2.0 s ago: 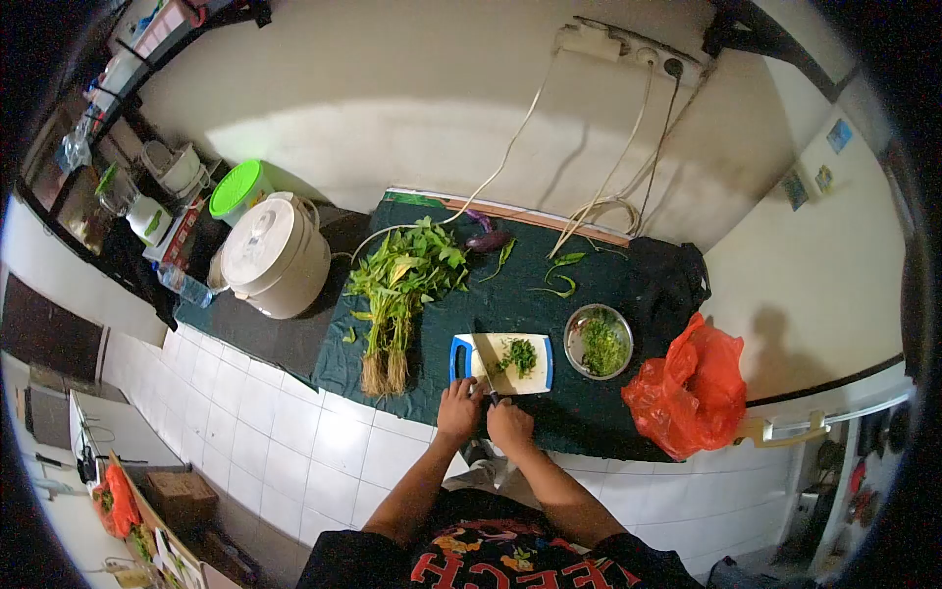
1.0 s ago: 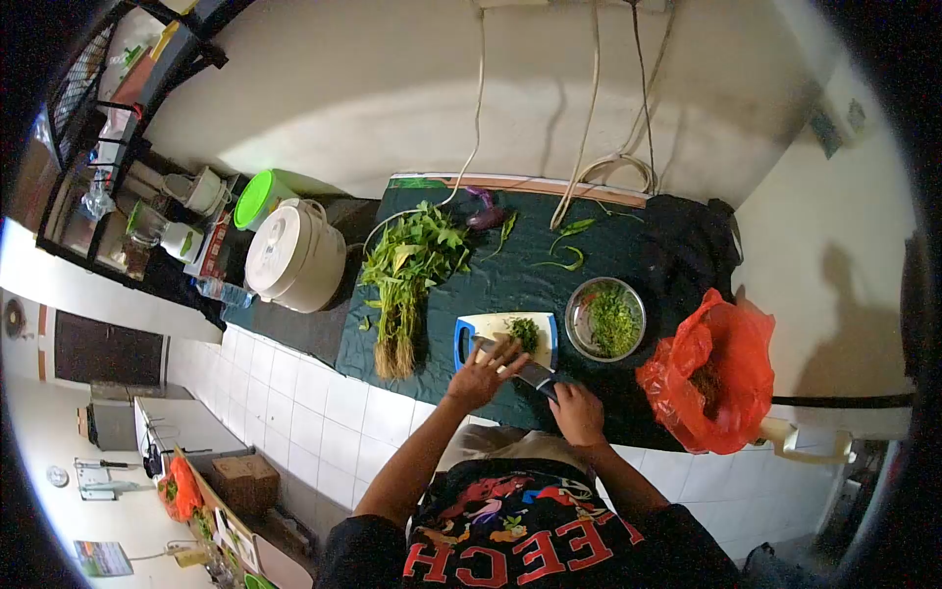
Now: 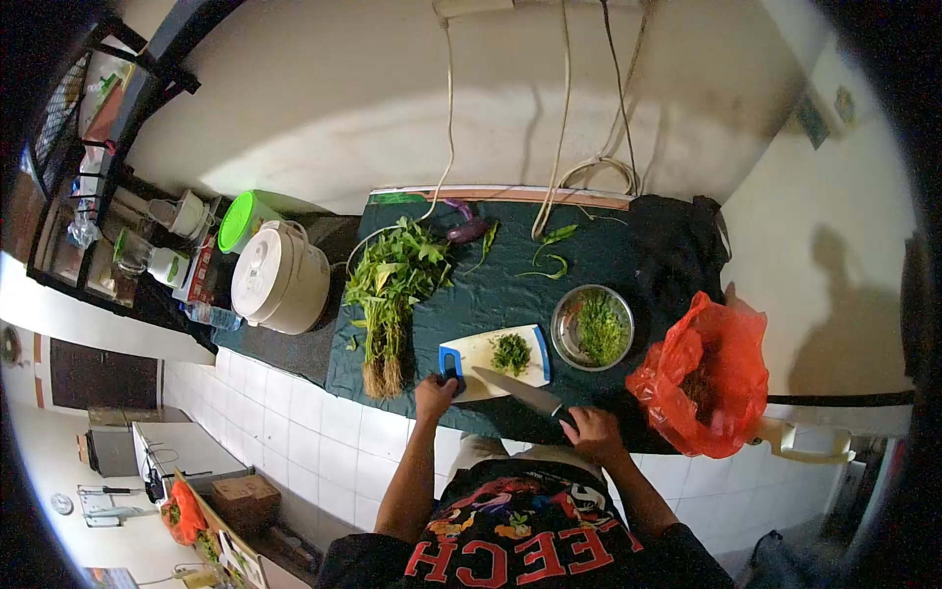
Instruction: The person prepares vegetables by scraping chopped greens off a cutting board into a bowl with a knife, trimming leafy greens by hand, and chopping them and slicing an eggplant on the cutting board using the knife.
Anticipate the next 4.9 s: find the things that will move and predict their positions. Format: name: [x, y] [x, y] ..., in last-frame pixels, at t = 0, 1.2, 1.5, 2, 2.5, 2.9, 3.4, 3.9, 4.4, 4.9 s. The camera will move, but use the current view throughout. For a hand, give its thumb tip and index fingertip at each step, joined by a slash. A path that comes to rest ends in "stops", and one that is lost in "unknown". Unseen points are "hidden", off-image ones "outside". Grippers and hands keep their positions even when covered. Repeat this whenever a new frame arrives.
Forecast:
white cutting board with blue handle: [495, 362] [520, 358] [528, 352] [529, 346] [473, 362] [471, 354] [502, 333] stops
kitchen knife with dark handle: [525, 393] [501, 314] [548, 351] [523, 368] [601, 335] [608, 305] [638, 294] [613, 340] [612, 337] [614, 399]
pile of chopped greens: [511, 352] [537, 339] [548, 331] hidden hidden hidden hidden hidden hidden hidden
long leafy green stem: [551, 269] [551, 269] [551, 269] [551, 269] [551, 269] [551, 269] [551, 269] [554, 267] [516, 257] [498, 256]
left hand: [452, 387]/[437, 378] [485, 395]/[475, 361] [495, 389]/[480, 349] [494, 385]/[475, 348] [429, 397]/[423, 376] [429, 385]/[423, 378] [468, 327]/[466, 317] [532, 269]/[537, 252] [481, 262]/[480, 254] [469, 279]/[467, 271]
right hand: [566, 425]/[576, 414] [561, 402]/[574, 393] [566, 398]/[579, 397] [554, 415]/[568, 411] [606, 381]/[620, 386] [605, 350]/[623, 347] [627, 343]/[645, 340] [606, 392]/[630, 375] [606, 384]/[622, 370] [609, 434]/[622, 423]

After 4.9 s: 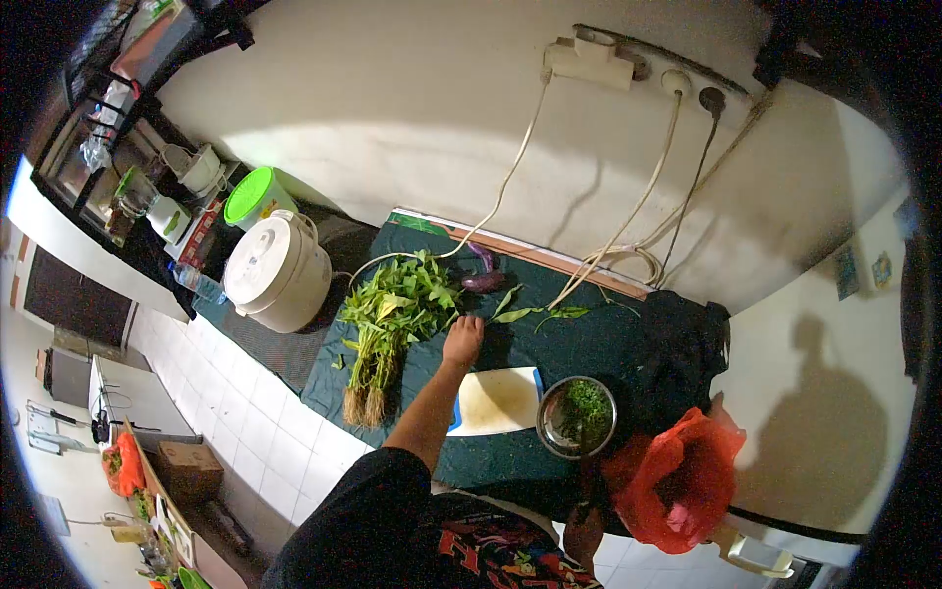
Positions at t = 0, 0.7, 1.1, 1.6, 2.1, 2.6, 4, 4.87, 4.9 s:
kitchen knife with dark handle: [586, 479] [524, 460] [513, 469] [496, 481] [473, 496] stops
long leafy green stem: [508, 315] [494, 371] [501, 408] [493, 409] [476, 417] [495, 441] [450, 421] [463, 412] [462, 413]
left hand: [475, 333]/[476, 325] [490, 389]/[502, 381] [489, 417]/[503, 403] [486, 423]/[494, 405] [443, 429]/[431, 397] [471, 466]/[476, 452] [405, 442]/[417, 430] [458, 419]/[478, 415] [457, 419]/[477, 415]
right hand: [576, 512]/[589, 504] [541, 477]/[553, 470] [503, 449]/[511, 435] [499, 439]/[500, 434] [496, 452]/[499, 448] [543, 453]/[549, 446] [551, 450]/[561, 446] [481, 478]/[489, 475] [480, 478]/[488, 476]

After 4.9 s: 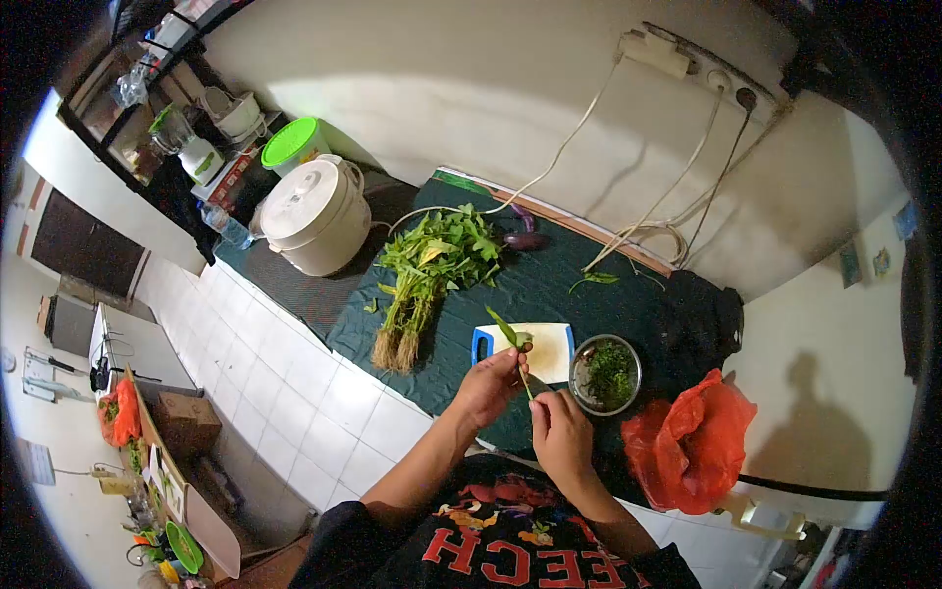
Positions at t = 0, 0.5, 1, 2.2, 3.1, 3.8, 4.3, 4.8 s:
long leafy green stem: [514, 345] [517, 353] [521, 347] [519, 368] [526, 379] [521, 399] [515, 378] [521, 370]
left hand: [511, 349]/[528, 348] [509, 348]/[529, 346] [517, 350]/[526, 359] [508, 376]/[522, 374] [516, 388]/[528, 378] [510, 403]/[521, 399] [504, 384]/[502, 378] [508, 377]/[504, 367]
right hand: [536, 403]/[543, 401] [531, 428]/[538, 424] [538, 437]/[541, 435] [536, 355]/[539, 350] [539, 396]/[520, 374] [534, 404]/[518, 392] [526, 377]/[520, 373] [534, 364]/[532, 360]

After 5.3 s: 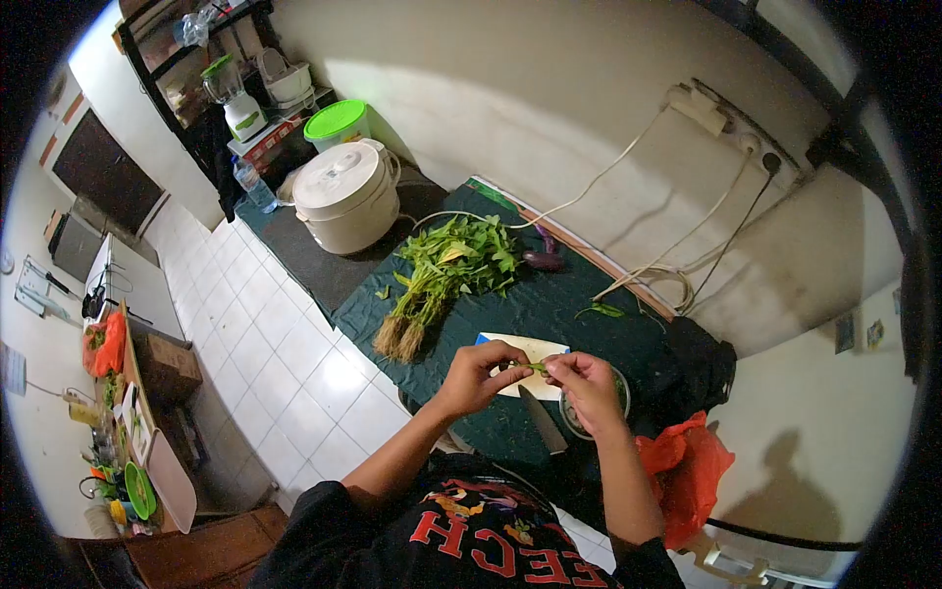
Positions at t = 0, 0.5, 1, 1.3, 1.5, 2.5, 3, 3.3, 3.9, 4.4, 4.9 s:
long leafy green stem: [537, 367] [544, 376] [539, 380] [541, 383] [541, 383] [553, 391] [564, 388] [572, 387] [585, 383] [571, 396] [581, 397]
left hand: [527, 374]/[522, 362] [529, 371]/[532, 366] [529, 387]/[532, 375] [530, 389]/[529, 377] [530, 387]/[535, 374] [529, 403]/[542, 388] [555, 416]/[576, 396] [551, 415]/[575, 396] [577, 390]/[580, 380] [562, 407]/[568, 389] [569, 413]/[583, 387]
right hand: [551, 365]/[548, 365] [558, 376]/[563, 367] [555, 386]/[558, 374] [555, 391]/[556, 378] [555, 390]/[556, 381] [562, 399]/[570, 393] [571, 408]/[589, 405] [588, 398]/[595, 408] [609, 385]/[603, 382] [586, 404]/[590, 390] [595, 398]/[602, 393]

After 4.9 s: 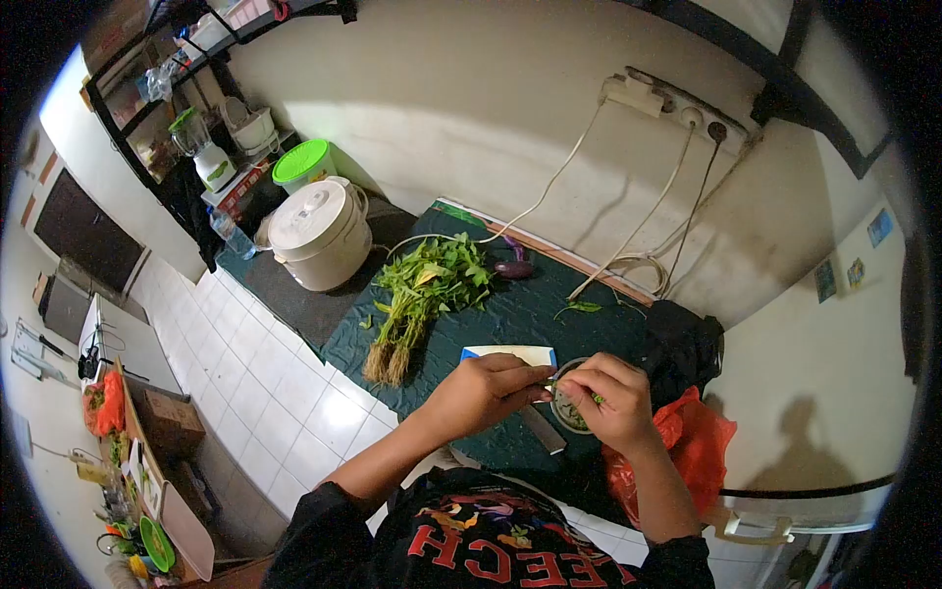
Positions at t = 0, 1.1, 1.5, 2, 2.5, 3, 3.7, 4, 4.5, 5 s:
kitchen knife with dark handle: [542, 427] [542, 427] [541, 421] [540, 397] [532, 386] [527, 378] [523, 381] [523, 373] stops
long leafy green stem: [552, 384] [507, 384] [515, 374] stops
left hand: [543, 402]/[552, 375] [507, 390]/[508, 386] [510, 381]/[514, 374] [514, 377]/[517, 372] [518, 380]/[523, 373] [516, 380]/[518, 374] stops
right hand: [567, 383]/[572, 378] [553, 471]/[560, 473] [566, 467]/[575, 458] [538, 447]/[550, 439] [530, 427]/[541, 432] [527, 411]/[538, 413] [525, 418]/[534, 419] [525, 407]/[535, 408] stops

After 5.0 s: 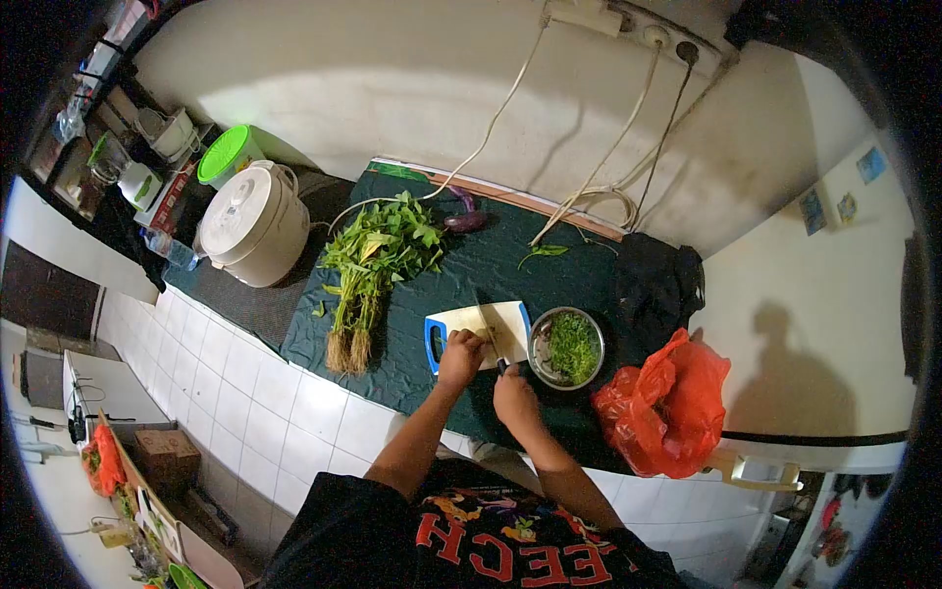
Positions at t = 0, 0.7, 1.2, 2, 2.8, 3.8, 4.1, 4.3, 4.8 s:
kitchen knife with dark handle: [490, 333] [485, 322] [482, 323] [480, 325] [474, 322] [477, 340] [468, 323] [473, 341] [469, 325]
left hand: [484, 348]/[485, 340] [480, 348]/[482, 339] [479, 347]/[480, 340] [476, 351]/[478, 343] [465, 351]/[470, 346] [465, 349]/[462, 344] [464, 350]/[463, 346] [463, 353]/[462, 348] [461, 358]/[463, 350]

